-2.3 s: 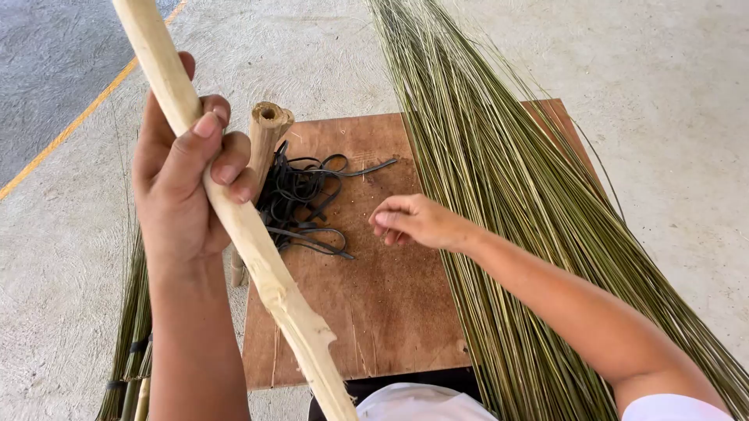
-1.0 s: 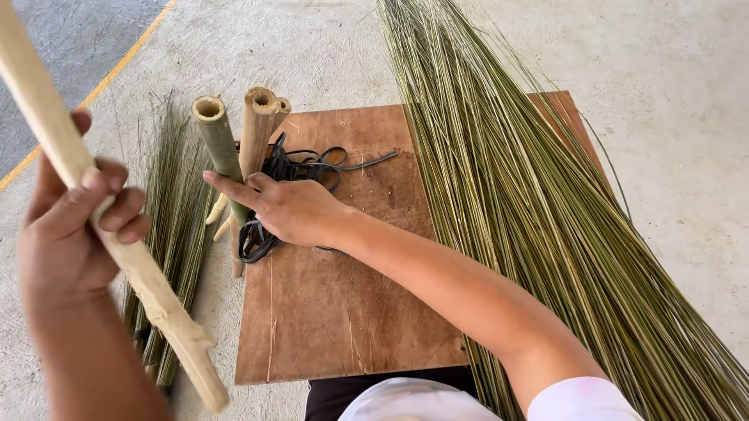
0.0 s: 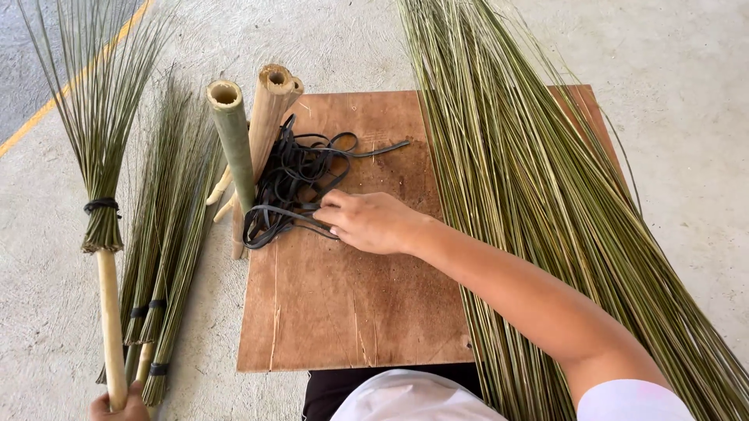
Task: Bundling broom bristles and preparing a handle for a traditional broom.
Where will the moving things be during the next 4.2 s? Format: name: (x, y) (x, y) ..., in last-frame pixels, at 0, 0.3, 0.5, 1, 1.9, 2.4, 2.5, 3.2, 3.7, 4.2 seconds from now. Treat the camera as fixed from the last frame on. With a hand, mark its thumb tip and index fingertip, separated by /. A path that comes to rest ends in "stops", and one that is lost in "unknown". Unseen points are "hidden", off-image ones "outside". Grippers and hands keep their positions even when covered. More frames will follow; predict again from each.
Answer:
stick broom with pale wooden handle: (153, 240) (168, 256) (209, 255) stops
bundle of green broom bristles: hidden hidden hidden hidden hidden hidden hidden (486, 203) (482, 195) (504, 233)
right hand: (333, 235)/(319, 217) (404, 217)/(396, 198) (442, 197)/(436, 175) (550, 384)/(553, 400) (487, 168)/(503, 174) (471, 165)/(474, 165) (468, 168)/(468, 170) (465, 170)/(464, 173) (463, 157)/(460, 169) (472, 154)/(464, 157)

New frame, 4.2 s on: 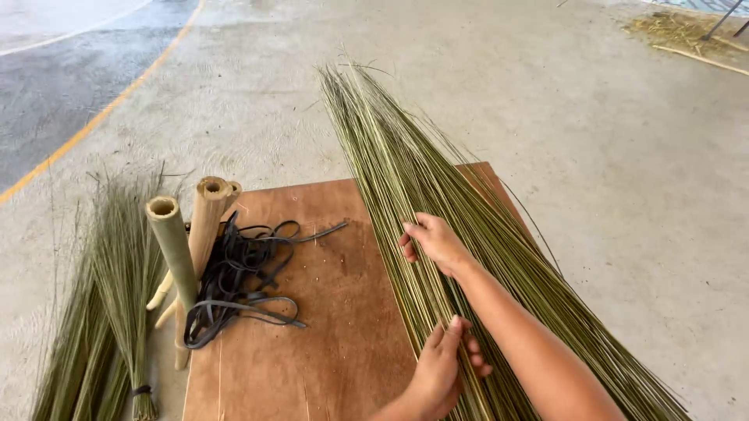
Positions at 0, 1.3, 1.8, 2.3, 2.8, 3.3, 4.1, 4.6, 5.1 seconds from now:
bundle of green broom bristles: (442, 292) (360, 232) (392, 238) (385, 238) (384, 234) (335, 162) (337, 173) (332, 162) (335, 167)
left hand: (451, 311)/(463, 320) (376, 259)/(369, 259) (393, 246)/(399, 248) (391, 251)/(392, 244) (394, 247)/(397, 245) (341, 146)/(343, 145) (342, 172)/(347, 178) (330, 172)/(346, 183) (340, 179)/(349, 189)
right hand: (405, 222)/(400, 225) (376, 301)/(396, 264) (404, 279)/(408, 225) (394, 287)/(404, 231) (394, 279)/(409, 231) (355, 276)/(365, 252) (339, 247)/(339, 253) (330, 250)/(333, 259) (331, 257)/(334, 271)

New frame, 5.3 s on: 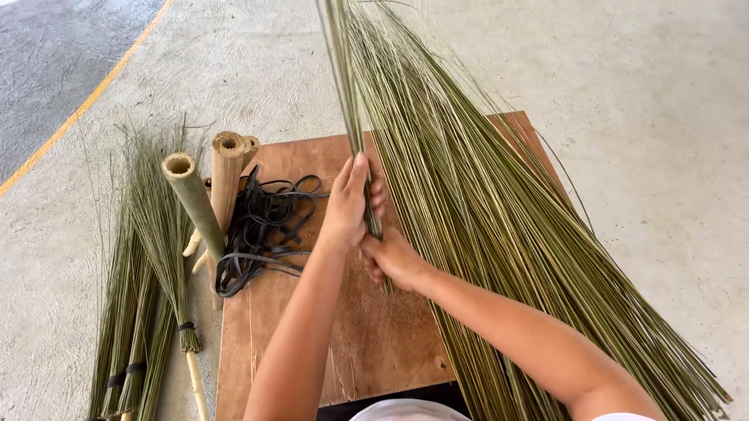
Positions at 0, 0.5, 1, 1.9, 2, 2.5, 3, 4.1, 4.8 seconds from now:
bundle of green broom bristles: (357, 146) (371, 220) (363, 200) (367, 198) (368, 198) (369, 197) (366, 197) (358, 189) (362, 190)
small bunch of green bristles: hidden hidden (464, 209) (493, 221) (511, 204) (553, 170) (510, 177) (458, 135) (383, 184)
left hand: (360, 155)/(371, 170) (382, 223)/(388, 224) (387, 225)/(393, 229) (388, 222)/(393, 221) (389, 222)/(395, 222) (388, 222)/(395, 224) (385, 221)/(392, 223) (381, 217)/(386, 222) (380, 213)/(381, 211)
right hand: (360, 242)/(366, 255) (437, 236)/(468, 242) (451, 198)/(465, 209) (476, 199)/(466, 203) (495, 180)/(483, 186) (537, 77)/(518, 82) (508, 103)/(499, 121) (444, 110)/(444, 131) (375, 193)/(381, 198)

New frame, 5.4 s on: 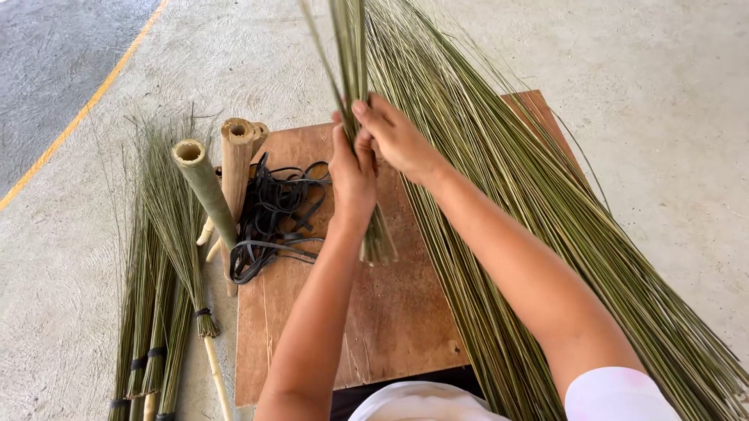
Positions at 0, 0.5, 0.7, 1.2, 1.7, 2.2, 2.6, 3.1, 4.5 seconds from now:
bundle of green broom bristles: (357, 111) (362, 86) (361, 98) (375, 88) (374, 67) (385, 28) (388, 21) (386, 55) (367, 55)
left hand: (365, 135)/(363, 122) (375, 99)/(380, 96) (386, 125)/(383, 128) (391, 133)/(389, 131) (385, 145)/(382, 145) (386, 157)/(383, 161) (385, 163)/(386, 168) (384, 154)/(383, 156) (389, 158)/(388, 157)
right hand: (352, 103)/(348, 111) (329, 35)/(338, 61) (329, 71)/(340, 84) (344, 57)/(363, 96) (341, 75)/(351, 108) (339, 84)/(349, 118) (341, 89)/(353, 124) (341, 83)/(353, 117) (330, 96)/(341, 126)

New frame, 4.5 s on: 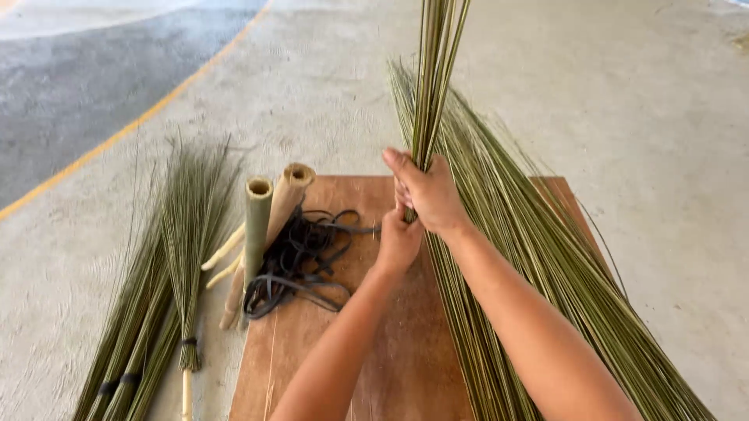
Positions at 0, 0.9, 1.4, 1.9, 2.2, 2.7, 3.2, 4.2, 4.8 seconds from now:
bundle of green broom bristles: (425, 129) (415, 145) (401, 148) (394, 144) (346, 139) (377, 132) (408, 140) (404, 155) (417, 195)
few green bristle strands: hidden hidden hidden hidden hidden hidden hidden (507, 236) (539, 208)
left hand: (426, 219)/(424, 218) (427, 219)/(422, 221) (421, 214)/(418, 208) (417, 210)/(416, 204) (413, 211)/(409, 206) (406, 196)/(413, 192) (425, 219)/(426, 221) (443, 217)/(438, 220) (447, 222)/(451, 230)
right hand: (391, 161)/(395, 187) (380, 180)/(398, 209) (378, 183)/(399, 213) (377, 186)/(396, 216) (366, 196)/(381, 221) (375, 178)/(382, 199) (393, 180)/(400, 201) (495, 222)/(497, 236) (533, 104)/(528, 115)

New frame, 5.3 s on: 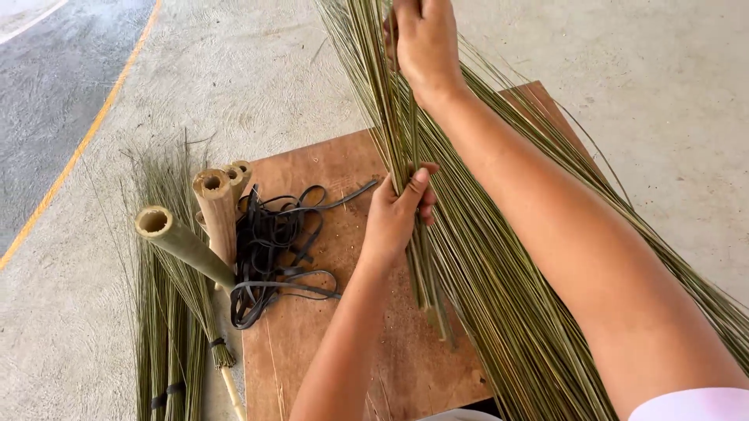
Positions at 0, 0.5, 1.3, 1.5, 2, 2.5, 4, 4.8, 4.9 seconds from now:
bundle of green broom bristles: (392, 140) (357, 61) (340, 101) (359, 95) (351, 134) (337, 165) (342, 154) (333, 159) (336, 163)
few green bristle strands: hidden hidden hidden hidden hidden hidden (441, 139) (435, 88) (437, 95)
left hand: (422, 169)/(432, 165) (376, 65)/(367, 50) (385, 157)/(378, 161) (388, 171)/(384, 179) (387, 172)/(378, 180) (377, 207)/(374, 217) (385, 209)/(385, 222) (379, 207)/(381, 219) (380, 207)/(383, 213)
right hand: outside/(395, 13) outside (306, 140)/(297, 141) (314, 132)/(311, 141) (406, 177)/(444, 182) (441, 193)/(470, 197) (435, 112)/(419, 137) (432, 72)/(423, 112) (430, 97)/(424, 132)

